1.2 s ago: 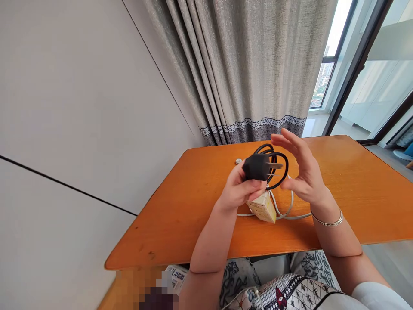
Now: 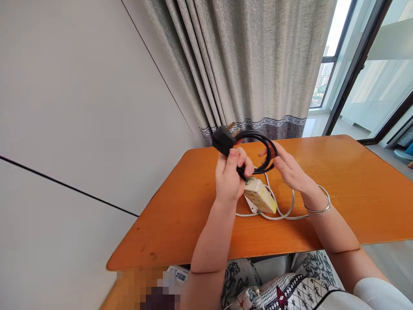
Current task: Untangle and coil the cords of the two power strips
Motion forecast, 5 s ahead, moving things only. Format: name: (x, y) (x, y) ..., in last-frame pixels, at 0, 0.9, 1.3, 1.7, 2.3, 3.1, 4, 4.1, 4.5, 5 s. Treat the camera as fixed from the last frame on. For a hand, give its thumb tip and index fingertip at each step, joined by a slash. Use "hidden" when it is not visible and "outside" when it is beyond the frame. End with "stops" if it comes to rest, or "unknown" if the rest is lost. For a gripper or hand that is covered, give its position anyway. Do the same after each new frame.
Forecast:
yellow power strip with black cord: (260, 195) (257, 165) (282, 155) (281, 153) (277, 153) (327, 150) (321, 156) stops
left hand: (236, 142)/(238, 158) (216, 135)/(213, 139) (260, 152)/(261, 149) (263, 151)/(265, 152) (255, 144)/(264, 150) (261, 152)/(260, 148) (267, 161)/(268, 154) (267, 161)/(269, 156) (269, 177)/(269, 176) (258, 184)/(260, 184)
right hand: (270, 160)/(257, 145) (275, 172)/(275, 154) (293, 143)/(295, 119) (273, 152)/(277, 131) (274, 151)/(279, 141) (325, 147)/(335, 149) (323, 155)/(337, 157) (326, 153)/(337, 155) (309, 137)/(308, 135) (269, 177)/(267, 167)

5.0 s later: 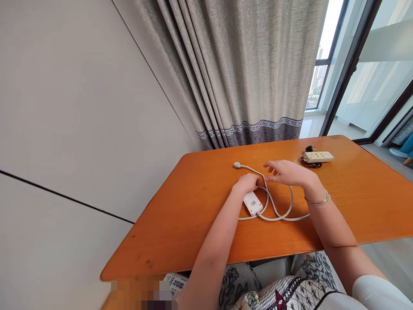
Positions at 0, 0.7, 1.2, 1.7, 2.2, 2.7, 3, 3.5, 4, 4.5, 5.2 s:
white power strip with white cord: (252, 202) (247, 198) (244, 191) (244, 192) (231, 172) (242, 173) (252, 190) (247, 213) (261, 199) (248, 172) (254, 181)
left hand: (255, 186)/(257, 186) (256, 179)/(258, 180) (259, 164)/(263, 175) (259, 167)/(258, 178) (191, 136)/(206, 146) (248, 152)/(252, 155) (258, 159)/(262, 167) (270, 172)/(266, 180) (233, 144)/(240, 156) (211, 139)/(222, 144) (240, 155)/(246, 158)
right hand: (265, 179)/(264, 169) (256, 219)/(248, 216) (252, 191)/(245, 189) (266, 164)/(266, 157) (275, 167)/(271, 167) (262, 170)/(255, 168) (265, 166)/(263, 157) (265, 170)/(275, 171) (273, 155)/(264, 143) (273, 163)/(264, 152) (271, 175)/(266, 177)

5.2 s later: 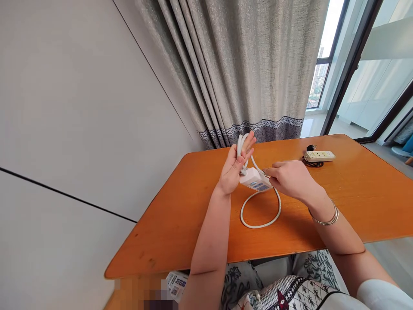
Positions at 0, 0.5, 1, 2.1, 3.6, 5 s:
white power strip with white cord: (256, 180) (252, 178) (251, 219) (258, 209) (265, 201) (265, 199)
left hand: (242, 154)/(247, 157) (257, 157)/(257, 150) (260, 170)/(266, 179) (254, 153)/(262, 164) (263, 153)/(263, 169) (257, 149)/(265, 163)
right hand: (272, 175)/(268, 176) (265, 184)/(252, 175) (270, 165)/(265, 158) (278, 151)/(269, 161) (278, 150)/(268, 155) (276, 147)/(274, 160)

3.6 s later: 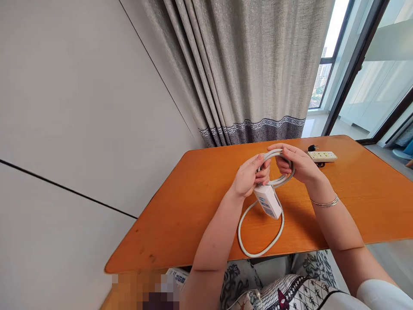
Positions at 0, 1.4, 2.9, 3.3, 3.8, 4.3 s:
white power strip with white cord: (268, 201) (267, 198) (248, 168) (244, 165) (261, 182) (257, 183)
left hand: (266, 151)/(266, 168) (260, 148)/(268, 162) (226, 148)/(235, 152) (231, 157)/(237, 149) (254, 160)/(265, 162) (261, 159)/(265, 163)
right hand: (282, 149)/(271, 154) (279, 146)/(277, 159) (263, 182)/(253, 164) (270, 184)/(254, 171) (271, 167)/(263, 160) (276, 163)/(269, 157)

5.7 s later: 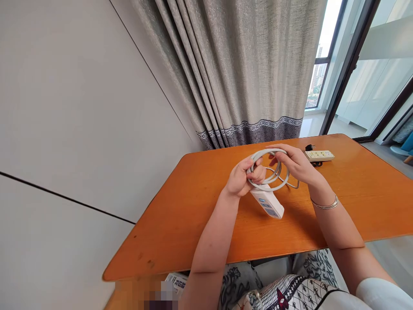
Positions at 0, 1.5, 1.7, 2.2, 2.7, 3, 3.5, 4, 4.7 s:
left hand: (257, 157)/(257, 167) (241, 143)/(252, 162) (242, 144)/(252, 163) (243, 143)/(255, 163) (242, 140)/(251, 165) (240, 141)/(249, 162) (241, 143)/(251, 159) (247, 146)/(258, 163) (255, 149)/(256, 169)
right hand: (274, 153)/(265, 153) (274, 146)/(263, 139) (274, 147)/(264, 141) (273, 150)/(267, 144) (272, 151)/(263, 147) (266, 156)/(262, 147) (273, 149)/(263, 152) (277, 147)/(267, 152) (277, 147)/(269, 152)

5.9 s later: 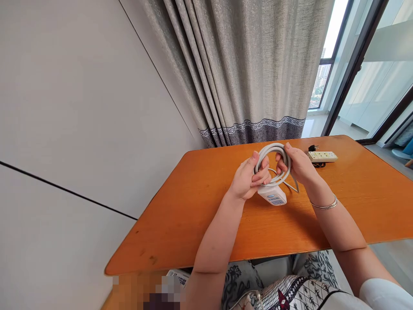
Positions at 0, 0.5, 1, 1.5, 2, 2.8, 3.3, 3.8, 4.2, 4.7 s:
white power strip with white cord: (272, 194) (274, 197) (274, 187) (244, 167) (257, 177) (267, 194) (274, 199) (280, 202) (274, 196) (263, 186)
left hand: (254, 145)/(263, 168) (258, 145)/(278, 159) (241, 143)/(254, 153) (202, 137)/(219, 144) (225, 138)/(241, 148) (234, 148)/(245, 161) (235, 148)/(245, 166) (234, 149)/(244, 163) (235, 145)/(241, 157) (236, 144)/(244, 156)
right hand: (286, 142)/(277, 161) (285, 144)/(283, 161) (276, 149)/(267, 154) (260, 171)/(256, 154) (272, 153)/(270, 141) (278, 157)/(268, 160) (283, 161)/(272, 167) (285, 164)/(274, 167) (281, 158)/(267, 158) (271, 150)/(271, 147)

